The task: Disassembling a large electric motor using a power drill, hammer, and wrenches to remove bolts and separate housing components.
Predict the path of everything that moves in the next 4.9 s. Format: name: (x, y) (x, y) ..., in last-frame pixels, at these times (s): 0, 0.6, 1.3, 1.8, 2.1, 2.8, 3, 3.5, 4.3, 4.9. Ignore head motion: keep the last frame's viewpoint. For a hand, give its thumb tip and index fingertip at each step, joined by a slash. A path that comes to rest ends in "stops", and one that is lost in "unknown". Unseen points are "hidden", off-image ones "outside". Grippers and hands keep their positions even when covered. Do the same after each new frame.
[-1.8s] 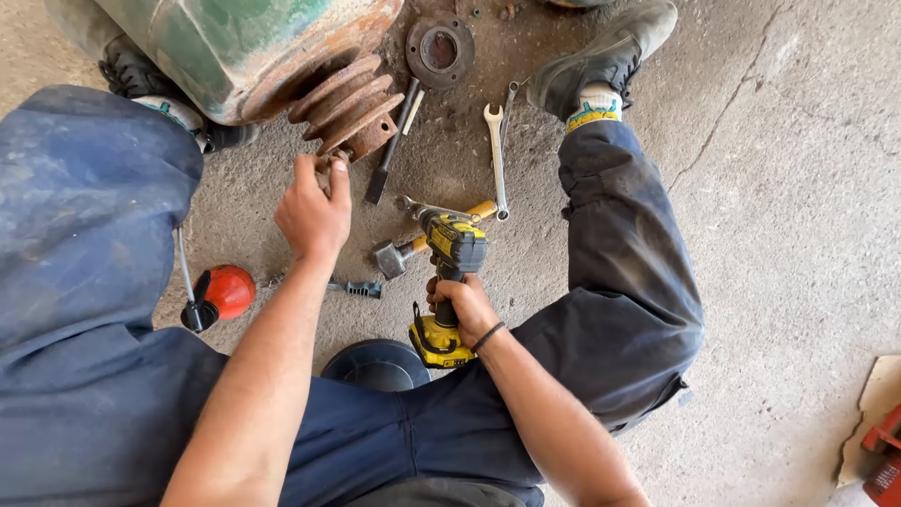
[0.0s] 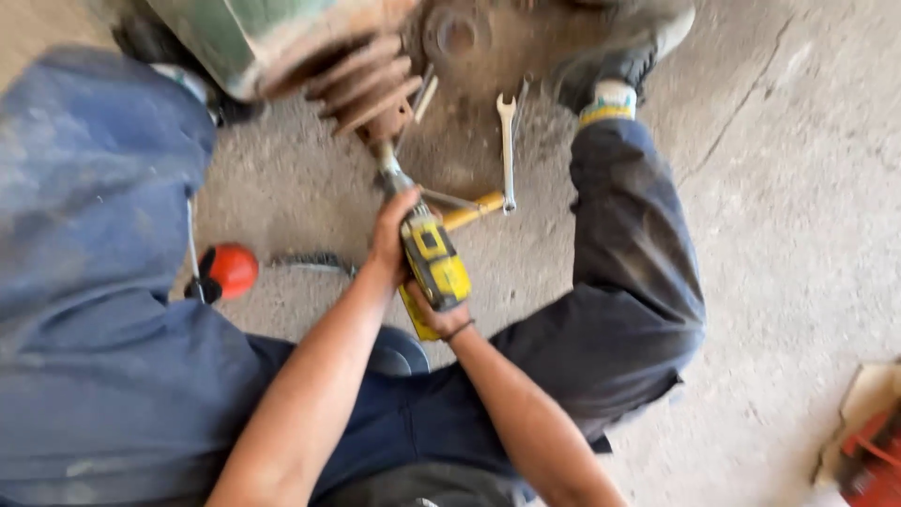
left hand: (414, 205)/(420, 204) (413, 194)/(420, 192) (417, 193)/(416, 189) (417, 192)/(420, 190) (414, 191)/(420, 187) (416, 191)/(423, 184) (415, 190)/(423, 183) (416, 187)/(424, 178) (415, 186)/(424, 183) (428, 183)/(448, 194)
right hand: (456, 284)/(428, 272) (412, 292)/(423, 267) (404, 287)/(420, 274) (405, 288)/(417, 283) (403, 285)/(423, 276) (405, 284)/(426, 281) (407, 284)/(421, 285) (406, 282)/(421, 279) (412, 278)/(422, 280) (415, 281)/(428, 273)

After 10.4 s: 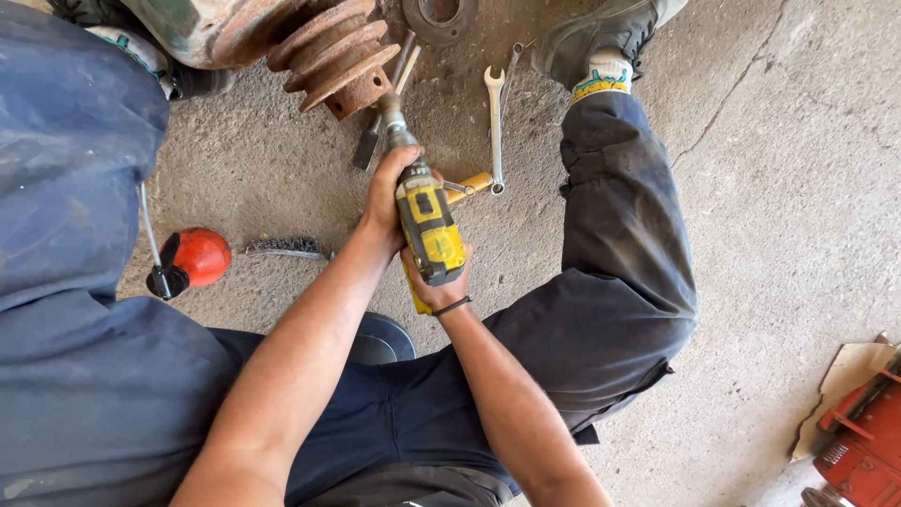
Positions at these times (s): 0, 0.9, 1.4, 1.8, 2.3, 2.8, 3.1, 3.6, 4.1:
left hand: (413, 149)/(415, 150) (412, 150)/(417, 150) (409, 146)/(424, 160) (411, 146)/(420, 150) (401, 146)/(414, 154) (399, 151)/(407, 156) (393, 154)/(401, 158) (401, 151)/(406, 154) (408, 146)/(412, 148)

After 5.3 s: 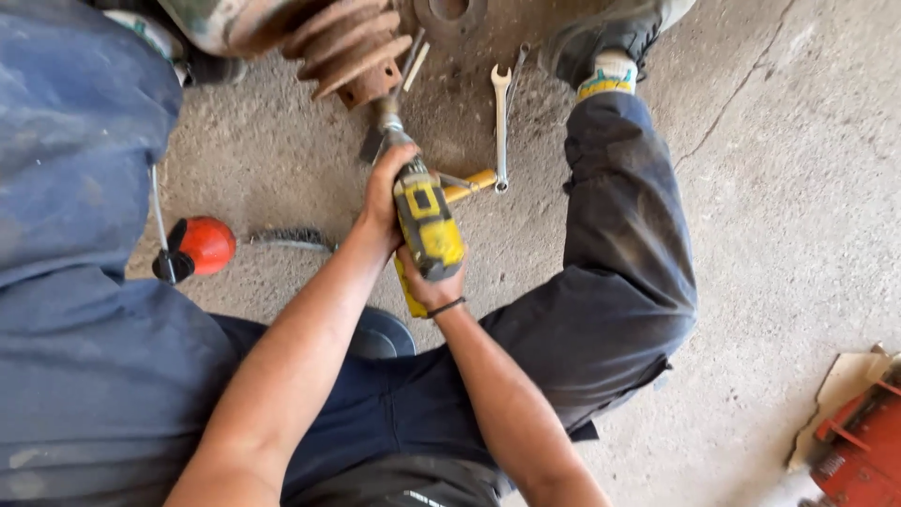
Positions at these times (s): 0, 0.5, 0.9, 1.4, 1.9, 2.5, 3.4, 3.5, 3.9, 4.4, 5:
left hand: (412, 144)/(422, 148) (406, 136)/(426, 150) (415, 144)/(422, 146) (417, 141)/(418, 141) (415, 139)/(415, 139) (410, 136)/(411, 135) (412, 140)/(415, 143) (410, 140)/(413, 142) (410, 139)/(413, 141) (406, 145)/(411, 145) (436, 153)/(429, 151)
right hand: (406, 241)/(409, 246) (405, 242)/(411, 240) (408, 239)/(410, 243) (401, 242)/(414, 234) (401, 239)/(411, 237) (402, 239)/(409, 240) (406, 238)/(408, 246) (409, 237)/(413, 243) (404, 235)/(409, 244) (395, 243)/(405, 248) (378, 257)/(398, 228)

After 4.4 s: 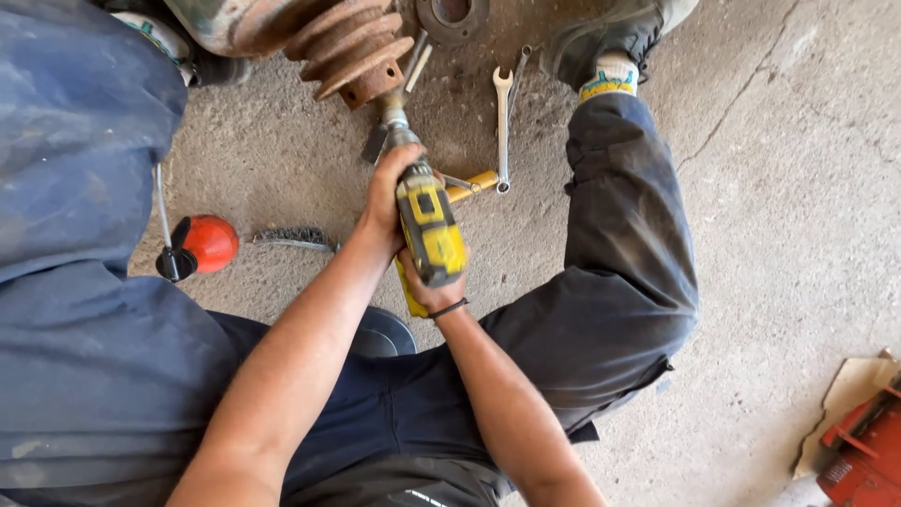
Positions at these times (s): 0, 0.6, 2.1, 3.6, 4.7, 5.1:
yellow and black cordless drill: (428, 223) (432, 239) (397, 246) (404, 232) stops
left hand: (413, 153)/(418, 153) (443, 161)/(436, 159) (419, 167)/(407, 161) (427, 163)/(412, 149) stops
right hand: (401, 250)/(411, 255) (384, 263)/(404, 235) (410, 242)/(413, 212) (406, 244)/(418, 224) stops

